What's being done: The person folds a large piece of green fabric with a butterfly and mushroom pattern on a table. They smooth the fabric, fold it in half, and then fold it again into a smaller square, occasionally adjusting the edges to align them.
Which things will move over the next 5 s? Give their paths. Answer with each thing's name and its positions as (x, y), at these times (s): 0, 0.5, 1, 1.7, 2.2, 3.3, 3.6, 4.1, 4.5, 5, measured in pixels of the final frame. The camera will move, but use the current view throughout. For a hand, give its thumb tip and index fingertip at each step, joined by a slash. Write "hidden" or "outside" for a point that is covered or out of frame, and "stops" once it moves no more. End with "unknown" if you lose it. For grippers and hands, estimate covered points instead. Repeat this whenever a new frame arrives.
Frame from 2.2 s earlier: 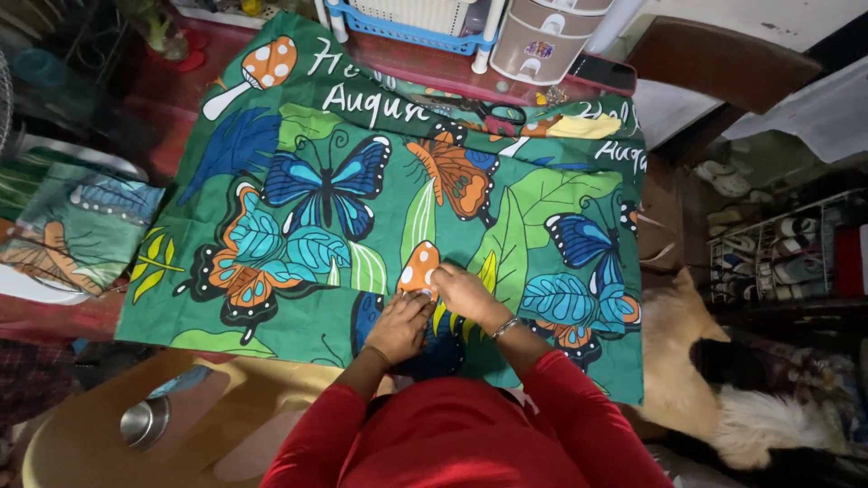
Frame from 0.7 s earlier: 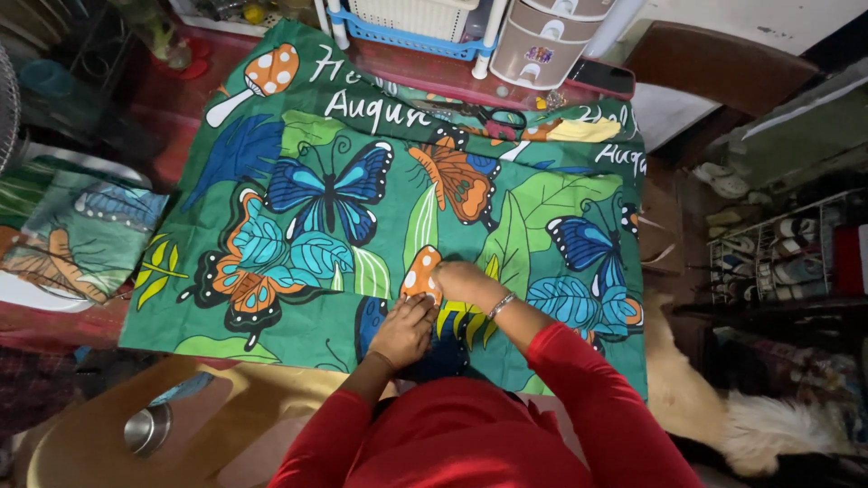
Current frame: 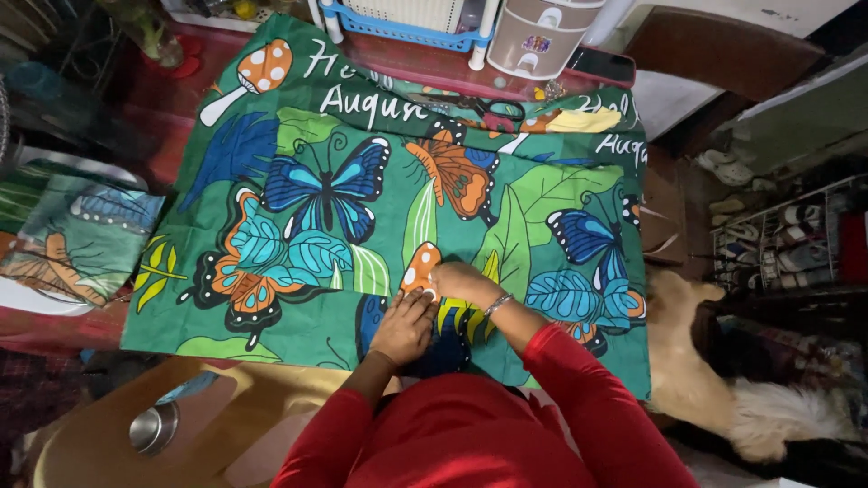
left hand: (435, 321)/(442, 301) (435, 321)/(441, 302) (436, 320)/(439, 301) (434, 324)/(439, 302) (434, 327)/(439, 303) (436, 328)/(446, 302) (447, 317)/(450, 286) (448, 319)/(452, 283) (449, 312)/(452, 281) (473, 316)/(471, 277)
right hand: (428, 285)/(435, 290) (426, 286)/(438, 287) (436, 290)/(441, 287) (442, 291)/(434, 291) (445, 293)/(434, 285) (451, 306)/(444, 299) (482, 296)/(486, 264) (521, 304)/(535, 273) (585, 306)/(605, 281) (621, 314)/(631, 312)

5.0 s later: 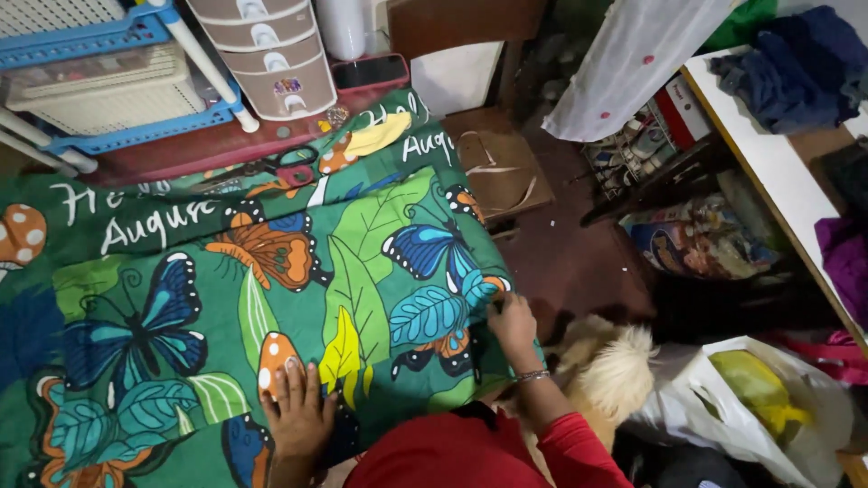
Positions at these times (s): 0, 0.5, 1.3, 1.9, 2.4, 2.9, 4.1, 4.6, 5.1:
large green butterfly-print fabric: (218, 323) (218, 323) (218, 323) (237, 321) (231, 324) (221, 329) stops
narrow green butterfly-print fabric panel: (293, 300) (290, 302) (295, 308) (311, 306) (320, 307) (322, 303) (327, 281) (329, 278) (333, 284)
left hand: (337, 392)/(311, 359) (335, 399)/(311, 363) (368, 424)/(335, 403) (522, 360)/(525, 366) (515, 365)/(515, 361) (524, 367)/(512, 380) (503, 302)/(493, 301) (508, 298)/(498, 297) (512, 302)/(500, 302)
right hand: (487, 306)/(497, 298) (487, 309)/(493, 296) (486, 312)/(486, 303) (500, 299)/(485, 305) (501, 298)/(496, 307) (498, 299)/(489, 309) (432, 182)/(416, 168) (434, 177)/(416, 167) (496, 284)/(488, 292)

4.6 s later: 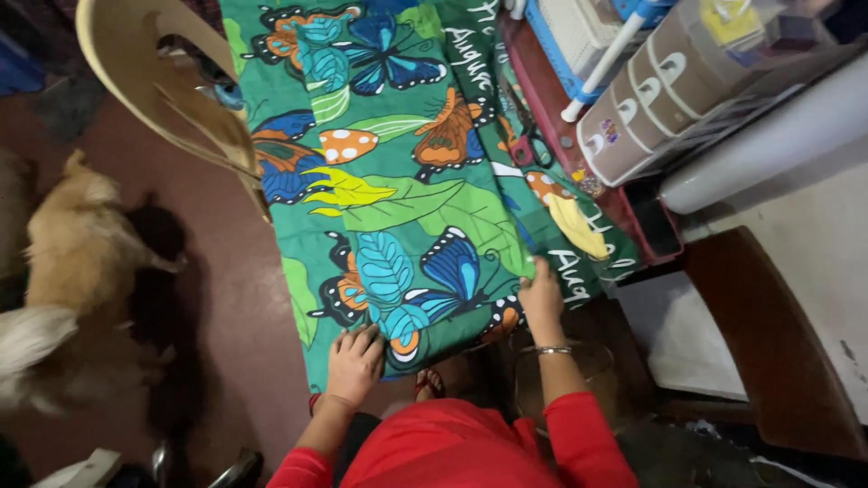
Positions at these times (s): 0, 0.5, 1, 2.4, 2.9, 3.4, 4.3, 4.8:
left hand: (383, 347)/(385, 336) (379, 353)/(379, 339) (394, 345)/(388, 332) (372, 322)/(386, 317) (367, 326)/(372, 312) (377, 331)/(377, 322) (385, 355)/(388, 342) (386, 355)/(385, 349)
right hand: (525, 278)/(534, 258) (401, 338)/(394, 330) (401, 326)/(399, 321) (384, 333)/(376, 328) (383, 332)/(380, 330) (440, 311)/(436, 305) (538, 285)/(543, 285) (523, 284)/(532, 285)

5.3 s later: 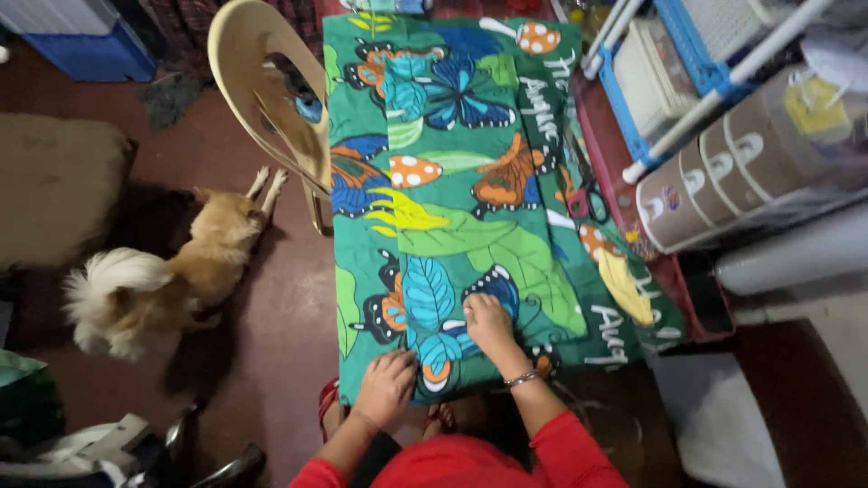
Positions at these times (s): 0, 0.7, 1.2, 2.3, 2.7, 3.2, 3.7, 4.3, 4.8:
left hand: (414, 380)/(419, 365) (422, 347)/(416, 327) (421, 347)/(399, 339) (420, 352)/(412, 357) (415, 355)/(403, 357) (428, 357)/(414, 352) (412, 347)/(403, 354) (420, 355)/(399, 342) (413, 357)/(412, 357)
right hand: (469, 308)/(468, 311) (402, 215)/(391, 194) (396, 227)/(384, 200) (420, 324)/(393, 296) (420, 331)/(395, 312) (420, 339)/(403, 332) (421, 338)/(418, 334) (414, 347)/(405, 326) (418, 356)/(392, 321)

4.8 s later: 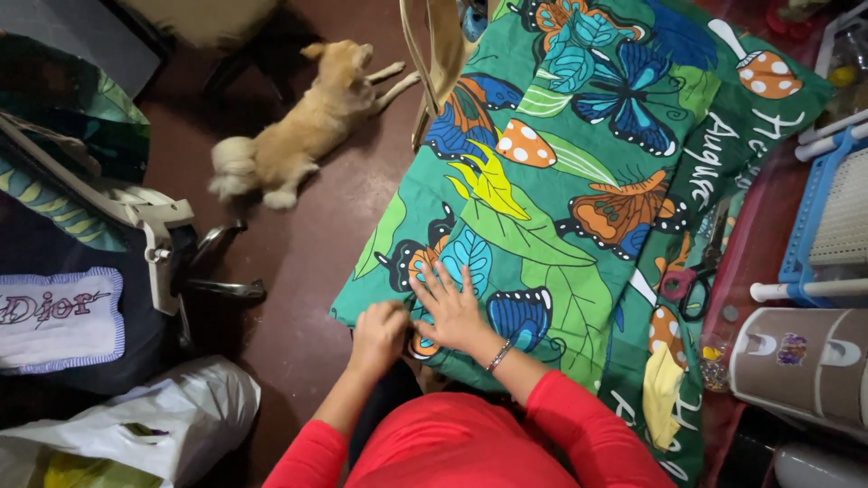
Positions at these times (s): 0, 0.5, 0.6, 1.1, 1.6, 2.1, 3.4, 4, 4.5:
left hand: (408, 320)/(407, 318) (415, 345)/(418, 332) (417, 341)/(418, 330) (416, 327)/(393, 307) (419, 327)/(392, 305) (417, 329)/(410, 328) (410, 328)/(388, 299) (411, 328)/(375, 293) (386, 310)/(357, 286)
right hand: (412, 322)/(407, 276) (472, 318)/(476, 314) (472, 315)/(477, 315) (473, 308)/(477, 312) (443, 327)/(444, 331) (440, 330)/(440, 331) (430, 322)/(429, 320) (425, 337)/(428, 328) (424, 332)/(427, 329)

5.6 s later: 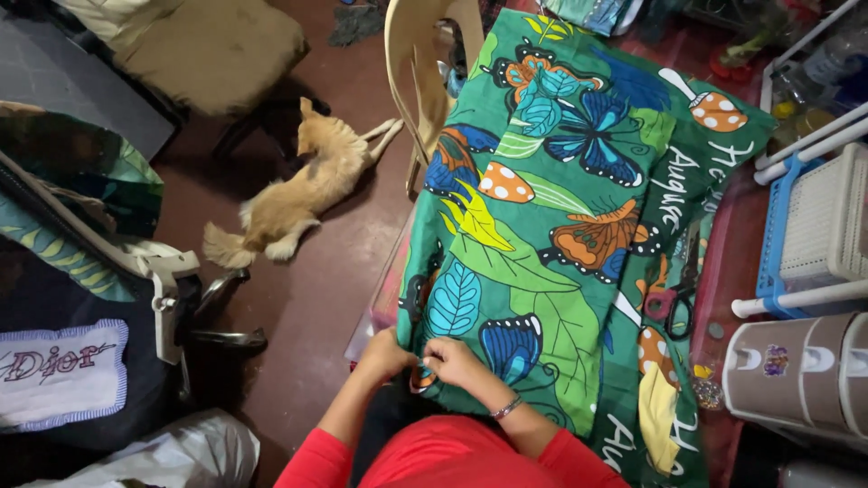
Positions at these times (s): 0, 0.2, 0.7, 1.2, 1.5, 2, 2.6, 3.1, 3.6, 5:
left hand: (421, 361)/(412, 340) (423, 363)/(412, 334) (416, 360)/(404, 333) (415, 361)/(403, 334) (415, 361)/(404, 333) (419, 363)/(407, 336) (417, 362)/(407, 334) (423, 367)/(420, 338) (429, 370)/(422, 337) (360, 312)/(374, 278)

